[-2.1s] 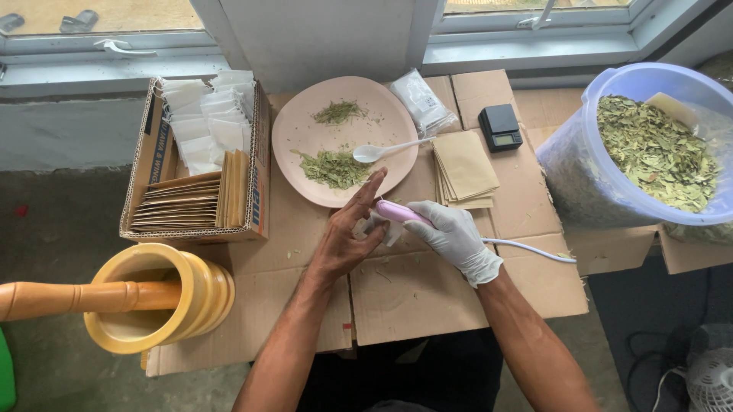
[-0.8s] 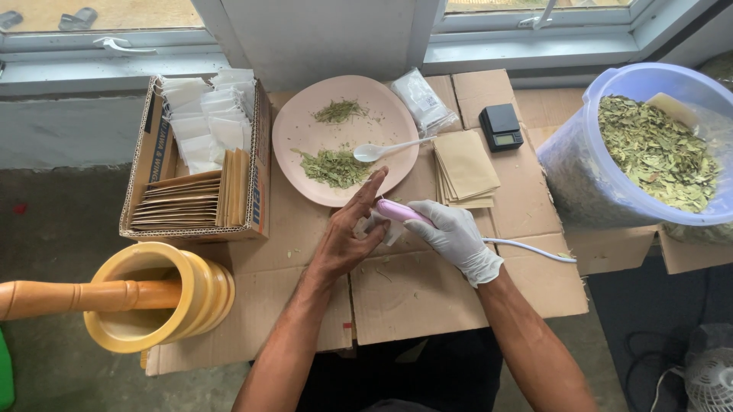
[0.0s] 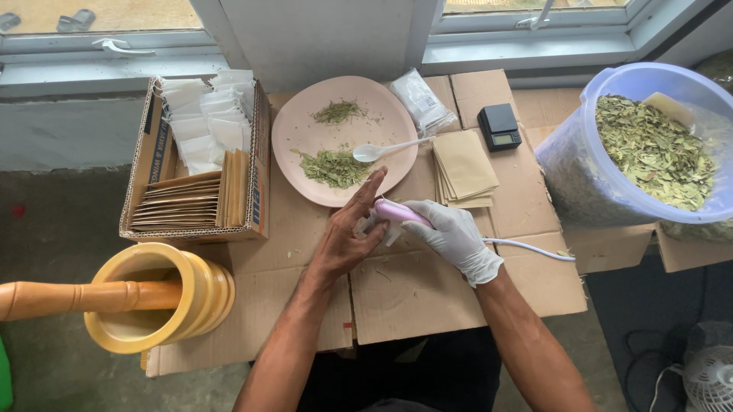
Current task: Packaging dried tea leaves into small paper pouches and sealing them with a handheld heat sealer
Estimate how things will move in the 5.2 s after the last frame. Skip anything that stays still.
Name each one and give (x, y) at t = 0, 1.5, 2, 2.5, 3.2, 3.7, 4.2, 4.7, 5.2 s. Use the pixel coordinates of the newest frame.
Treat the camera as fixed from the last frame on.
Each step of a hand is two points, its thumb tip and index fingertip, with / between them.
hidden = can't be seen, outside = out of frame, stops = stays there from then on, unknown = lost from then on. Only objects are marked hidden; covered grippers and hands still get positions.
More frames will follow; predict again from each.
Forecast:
pink handheld heat sealer: (405, 214) (527, 196) (534, 201) (543, 208) stops
white filter tea bag: (384, 229) (383, 214) (383, 214) (383, 216) (389, 220) (403, 224) (399, 225) (443, 206) (418, 242)
brown kraft paper pouch: (465, 162) (465, 162) (465, 162) (465, 164) (458, 174) (398, 243) (388, 257) (388, 241) (391, 236)
left hand: (385, 226)/(384, 172) (379, 218)/(371, 167) (379, 217)/(371, 167) (377, 219)/(370, 168) (385, 223)/(375, 170) (397, 227)/(402, 170) (397, 235)/(406, 179) (376, 226)/(343, 157) (382, 230)/(357, 162)
right hand: (404, 224)/(402, 205) (506, 203)/(543, 173) (487, 208)/(479, 166) (472, 202)/(470, 194) (485, 169)/(478, 164) (409, 208)/(407, 195) (403, 218)/(405, 204) (443, 200)/(437, 191) (399, 238)/(391, 231)

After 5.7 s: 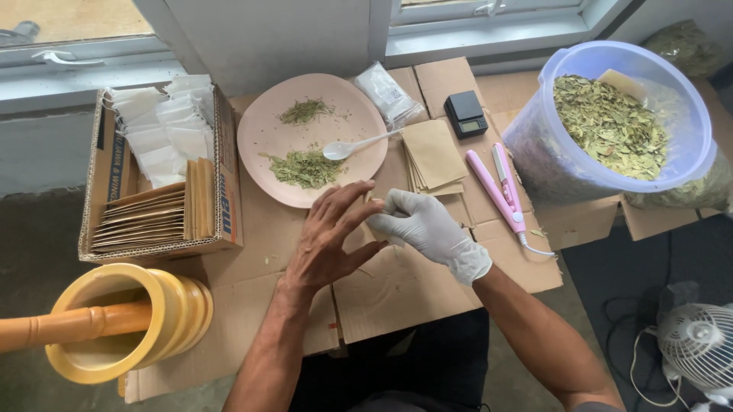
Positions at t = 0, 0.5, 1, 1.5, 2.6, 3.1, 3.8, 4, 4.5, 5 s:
white filter tea bag: (395, 238) (400, 242) (404, 246) hidden hidden hidden (394, 215) (386, 208) (374, 188) (370, 195)
brown kraft paper pouch: (366, 228) (369, 231) (380, 239) (383, 238) (388, 244) (378, 240) (362, 225) (364, 223) (354, 214) (351, 212)
left hand: (385, 241)/(386, 202) (385, 247)/(384, 208) (389, 258)/(396, 197) (378, 259)/(388, 193) (390, 259)/(399, 201) (394, 249)/(388, 195) (379, 235)/(346, 176) (383, 238)/(349, 176) (377, 226)/(332, 171) (373, 222)/(324, 173)
right hand: (369, 223)/(381, 225) (375, 223)/(379, 225) (370, 235)/(369, 219) (381, 240)/(375, 219) (393, 250)/(400, 235) (389, 241)/(386, 219) (400, 211)/(393, 196) (382, 201)/(374, 190) (375, 193)/(375, 143) (373, 202)/(377, 188)

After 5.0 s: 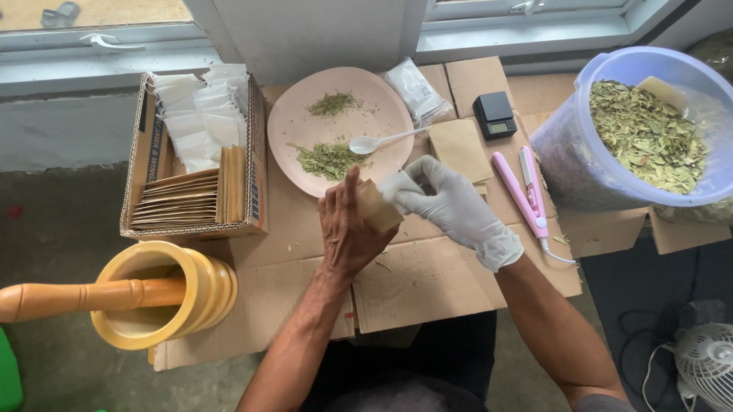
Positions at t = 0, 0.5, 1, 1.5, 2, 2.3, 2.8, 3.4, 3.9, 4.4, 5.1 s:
white filter tea bag: (396, 191) (398, 192) (393, 193) (387, 197) (383, 200) hidden hidden hidden hidden hidden hidden
brown kraft paper pouch: (376, 207) (378, 208) (377, 208) (374, 208) (374, 209) (378, 207) (379, 187) (383, 210) (392, 209) (401, 214) (395, 218)
left hand: (396, 218)/(353, 167) (394, 218)/(356, 170) (392, 218)/(356, 170) (386, 216)/(358, 169) (383, 212)/(365, 169) (378, 216)/(373, 174) (374, 205)/(318, 147) (342, 180)/(369, 181) (348, 191)/(372, 173) (363, 199)/(381, 173) (369, 204)/(383, 179)
right hand: (399, 199)/(404, 185) (394, 202)/(405, 177) (395, 203)/(396, 189) (392, 210)/(390, 206) (386, 218)/(380, 207) (371, 233)/(372, 214) (379, 210)/(382, 181) (387, 228)/(373, 207) (389, 233)/(375, 214) (396, 235)/(380, 214) (408, 232)/(391, 214)

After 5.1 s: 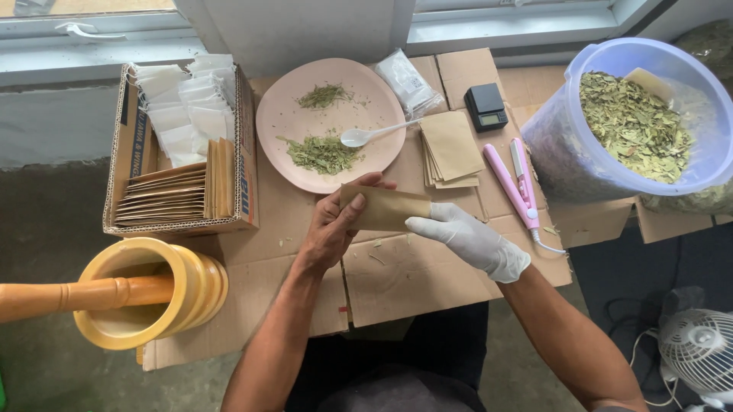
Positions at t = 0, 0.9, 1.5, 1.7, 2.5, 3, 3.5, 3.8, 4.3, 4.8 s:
brown kraft paper pouch: (387, 209) (394, 198) (395, 200) (388, 192) (378, 191) (372, 187) (368, 185) (368, 192) (359, 185) (364, 189)
left hand: (361, 196)/(375, 171) (351, 184)/(370, 172) (372, 200)/(374, 182) (363, 188)/(365, 177) (371, 196)/(369, 182) (360, 194)/(359, 183) (355, 195)/(355, 193) (359, 193)/(360, 192) (342, 187)/(345, 183) (354, 192)/(358, 174)
right hand: (400, 224)/(383, 206) (398, 217)/(379, 184) (399, 225)/(384, 195) (386, 206)/(373, 182) (408, 189)/(412, 164) (413, 171)/(432, 139) (397, 183)/(399, 156) (404, 197)/(406, 185) (407, 189)/(402, 162) (397, 185)/(404, 163)

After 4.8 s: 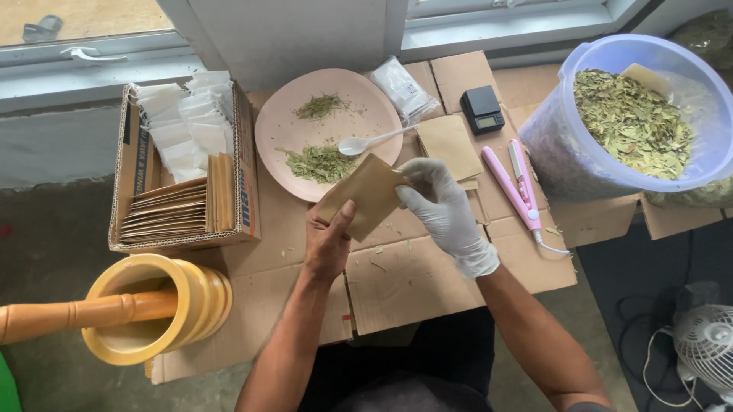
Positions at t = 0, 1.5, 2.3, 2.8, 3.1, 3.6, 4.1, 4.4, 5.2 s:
brown kraft paper pouch: (362, 197) (374, 214) (385, 214) (379, 217) (379, 217) (382, 222) (377, 221) (377, 230) (384, 241)
left hand: (351, 200)/(356, 182) (372, 213)/(384, 195) (369, 211)/(378, 196) (366, 207)/(374, 197) (364, 208)/(374, 198) (376, 212)/(383, 206) (371, 208)/(375, 202) stops
right hand: (395, 192)/(401, 170) (387, 230)/(381, 210) (393, 211)/(379, 177) (393, 211)/(381, 197) (395, 217)/(387, 204) (398, 221)/(400, 218) (399, 216)/(396, 189) (388, 209)/(392, 202) (389, 208)/(385, 201)

